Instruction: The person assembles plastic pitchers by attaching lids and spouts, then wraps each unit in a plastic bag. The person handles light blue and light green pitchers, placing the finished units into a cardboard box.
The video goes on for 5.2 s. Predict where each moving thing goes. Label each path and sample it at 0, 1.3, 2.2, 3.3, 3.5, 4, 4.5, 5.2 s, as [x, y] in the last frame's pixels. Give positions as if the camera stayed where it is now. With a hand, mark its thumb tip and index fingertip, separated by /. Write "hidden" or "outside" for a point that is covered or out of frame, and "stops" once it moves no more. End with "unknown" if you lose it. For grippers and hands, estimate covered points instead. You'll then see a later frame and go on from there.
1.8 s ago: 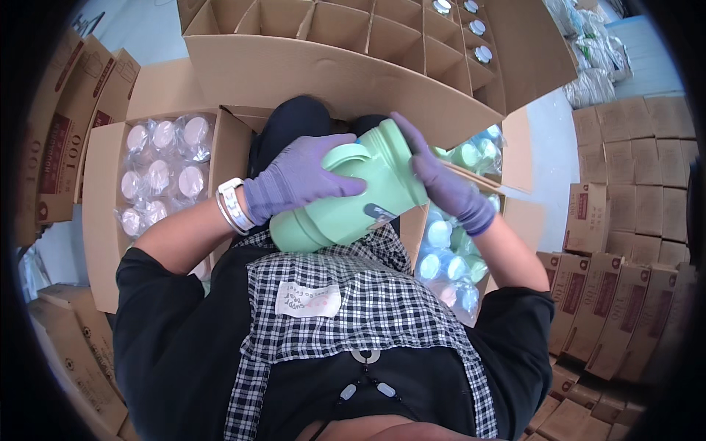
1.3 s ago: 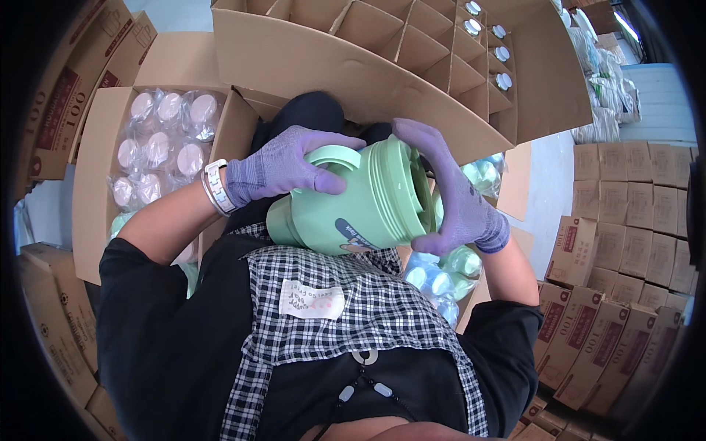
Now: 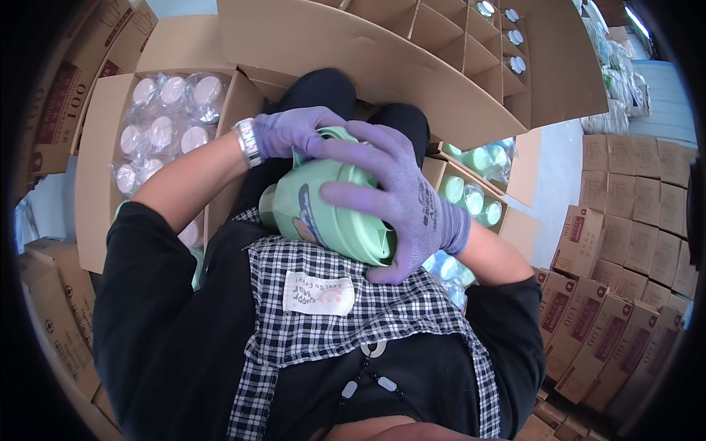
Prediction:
light green pitcher: [329, 207] [308, 59] [369, 90] [373, 182] [378, 178] [374, 162] [354, 158] [398, 176]
light green cup lid: hidden [469, 158] [403, 170] [311, 196] [316, 205] hidden hidden hidden
left hand: [330, 157]/[361, 152] [240, 78]/[278, 79] [295, 123]/[301, 102] [375, 170]/[373, 141] [382, 169]/[370, 133] [379, 125]/[380, 98] [354, 115]/[321, 109] [378, 191]/[376, 138]
right hand: [370, 266]/[322, 188] [411, 175]/[486, 153] [421, 139]/[387, 123] [396, 216]/[394, 122] [409, 195]/[411, 107] [369, 193]/[406, 116] [340, 187]/[385, 111] [420, 202]/[430, 144]

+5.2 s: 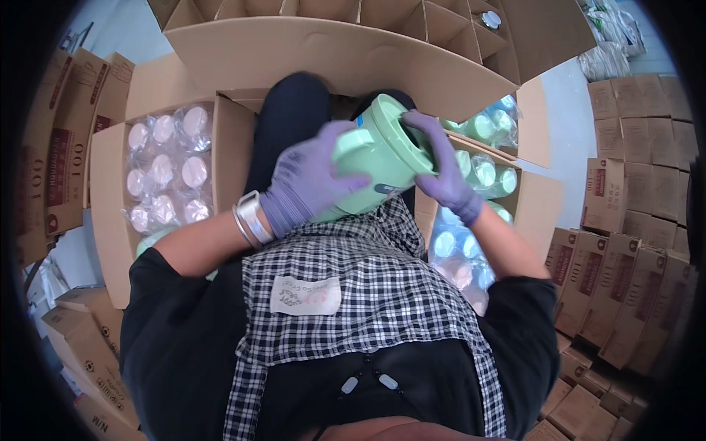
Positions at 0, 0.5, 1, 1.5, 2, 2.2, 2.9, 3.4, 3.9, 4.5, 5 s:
light green pitcher: [370, 163] [351, 175] [355, 192] [378, 175] [338, 206] [335, 206] [335, 143] [353, 131] [350, 155] stops
light green cup lid: hidden [298, 210] [293, 205] hidden hidden hidden [339, 91] [354, 85] [359, 90] stops
clear plastic bag: hidden hidden hidden hidden hidden hidden hidden [497, 77] [633, 47] outside [341, 23]
left hand: [363, 182]/[352, 129] [339, 177]/[346, 125] [325, 191]/[360, 138] [366, 196]/[362, 138] [317, 200]/[328, 143] [322, 216]/[314, 160] [334, 216]/[337, 200] [375, 169]/[397, 155] [513, 151]/[526, 51] outside [305, 82]/[305, 71]
right hand: [411, 184]/[406, 122] [391, 206]/[375, 116] [410, 205]/[406, 172] [421, 172]/[420, 143] [366, 267]/[340, 165] [367, 255]/[366, 164] [475, 137]/[477, 134] [513, 84]/[512, 78] unknown

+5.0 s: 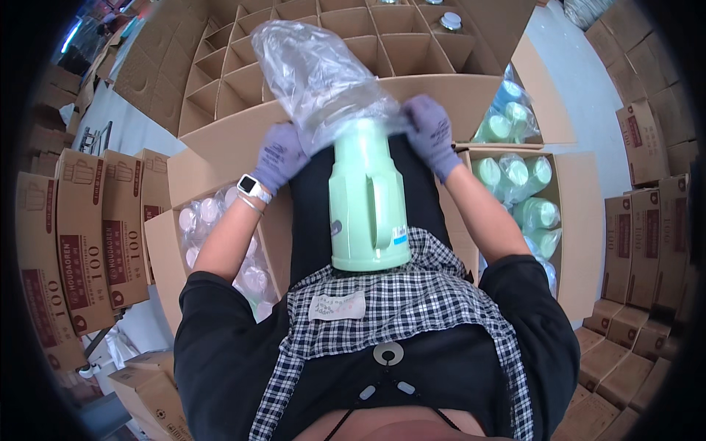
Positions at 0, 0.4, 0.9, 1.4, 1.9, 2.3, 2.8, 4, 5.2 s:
light green pitcher: [368, 207] [368, 207] [368, 207] [400, 216] [417, 206] [527, 166] [456, 90] hidden hidden
light green cup lid: [361, 143] [361, 143] [361, 143] [401, 153] [410, 147] [554, 138] [450, 67] hidden hidden
clear plastic bag: [325, 86] [336, 112] [372, 169] [389, 198] [413, 198] [528, 161] [458, 84] hidden hidden
light blue pitcher body: hidden hidden hidden hidden hidden hidden [489, 114] [485, 111] [502, 148]
light blue cup lid: hidden hidden [507, 107] [507, 107] [507, 107] [507, 107] [507, 107] [512, 84] [585, 290]
left hand: [315, 149]/[312, 139] [316, 192]/[316, 183] [318, 228]/[314, 198] [325, 271]/[346, 270] [355, 273]/[384, 257] [349, 129]/[368, 107] [312, 75]/[318, 56] [318, 80]/[324, 61] [452, 218]/[437, 102]
right hand: [408, 121]/[408, 115] [399, 191]/[401, 180] [411, 230]/[410, 218] [456, 254]/[449, 258] [451, 215]/[451, 221] [522, 206]/[519, 201] [460, 119]/[465, 117] [508, 76]/[499, 84] [598, 259]/[579, 216]

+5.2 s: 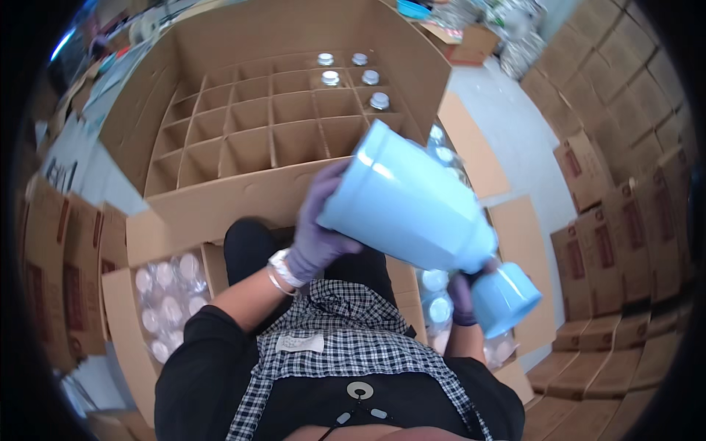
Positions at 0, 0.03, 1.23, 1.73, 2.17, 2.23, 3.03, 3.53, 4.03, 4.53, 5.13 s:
light blue pitcher body: [408, 204] [391, 197] [252, 216] [257, 246] [273, 235] [279, 224] [405, 210] [414, 207] [311, 281] [254, 259] [259, 265]
light blue cup lid: [504, 298] [491, 289] [281, 118] stops
light blue base ring: [347, 174] [328, 169] [192, 246] [203, 238] [213, 231] [211, 205] [215, 145] stops
glass liner with white stopper: [379, 101] [379, 101] [379, 101] [379, 101] [379, 101] [379, 101] [369, 106] [314, 172] [267, 312] [298, 247] [290, 249]
left hand: [362, 257]/[347, 176] [344, 251]/[326, 173] [210, 279]/[201, 246] [224, 226]/[250, 220] [205, 246]/[205, 218] [203, 221]/[205, 201] [383, 116]/[372, 101] [305, 189]/[300, 98] [266, 329]/[254, 295] [259, 275]/[244, 239] [292, 284]/[266, 228]
right hand: [517, 273]/[489, 244] [508, 271]/[474, 244] [315, 205]/[325, 164] [274, 269]/[257, 246] [330, 237]/[329, 210] [334, 252]/[347, 207] [456, 221]/[447, 211] [484, 215]/[468, 194] [334, 239]/[331, 227] [281, 278]/[279, 207] [283, 283]/[270, 209]

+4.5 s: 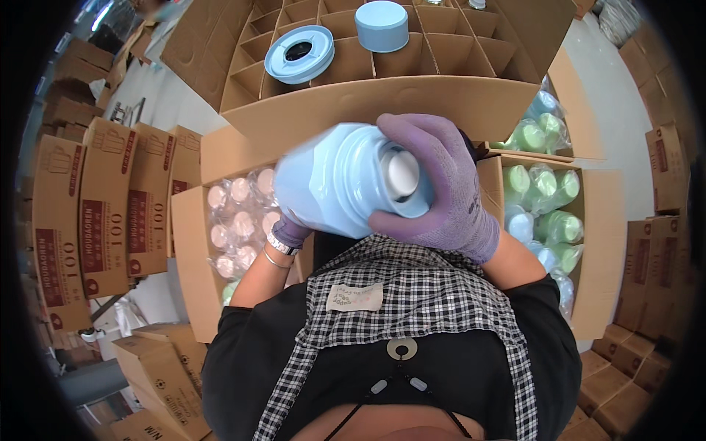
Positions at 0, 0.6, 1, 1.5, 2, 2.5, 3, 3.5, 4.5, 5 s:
light blue pitcher body: [342, 182] [348, 190] [328, 195] [430, 141] [414, 125] [426, 170] [417, 172] [410, 154] [402, 165] [383, 193]
light blue base ring: [299, 54] [299, 54] [299, 54] [310, 46] [330, 107] [380, 184] [366, 183] [355, 149] [344, 172] [396, 236]
glass liner with white stopper: [399, 174] [392, 176] [385, 178] [408, 131] hidden hidden hidden hidden [495, 158] [364, 137]
left hand: [344, 199]/[333, 158] [384, 217]/[361, 147] [323, 198]/[311, 166] [325, 61]/[288, 14] [333, 135]/[338, 65] [383, 249]/[400, 142] [375, 247]/[391, 161] [386, 202]/[366, 110] [333, 154]/[332, 126] [368, 171]/[363, 141]
right hand: [377, 212]/[389, 119] [378, 220]/[375, 122] [365, 221]/[363, 136] [493, 148]/[478, 135] [511, 143]/[499, 117] [460, 137]/[440, 133] [444, 144]/[431, 135] [453, 150]/[446, 138] [484, 145]/[484, 136] [360, 32]/outside

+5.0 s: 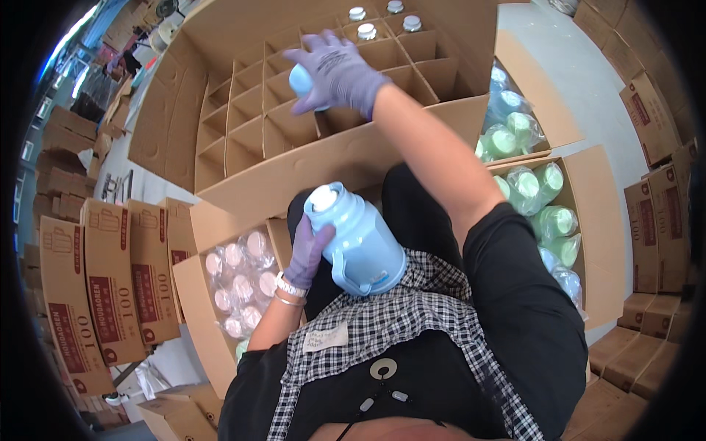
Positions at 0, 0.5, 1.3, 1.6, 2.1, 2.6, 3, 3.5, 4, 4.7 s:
light blue pitcher body: [359, 243] [367, 262] [362, 267] [356, 266] [369, 262] [353, 259] [366, 253] stops
light blue cup lid: [307, 84] [319, 222] [341, 207] [338, 200] [359, 199] [343, 194] stops
light blue base ring: [378, 280] [386, 284] [398, 289] [397, 292] [396, 295] [366, 299] [376, 296] stops
clear plastic bag: hidden hidden hidden hidden [491, 193] [497, 186] [398, 100] [316, 100] [301, 124] [340, 122]
left hand: [334, 229]/[328, 199] [305, 232]/[293, 197] [319, 193]/[324, 182] [311, 179]/[330, 174] [335, 191]/[349, 171] [318, 184]/[327, 168] [409, 254]/[339, 134] [256, 124]/[298, 97] [244, 180]/[285, 125] [285, 164]/[287, 157]
right hand: [296, 99]/[293, 58] [333, 240]/[322, 199] [500, 160]/[494, 158] [507, 131]/[506, 133] [505, 227]/[520, 230] [501, 174]/[503, 182] outside [336, 138]/[321, 85] [336, 149]/[334, 122] [384, 173]/[381, 166]

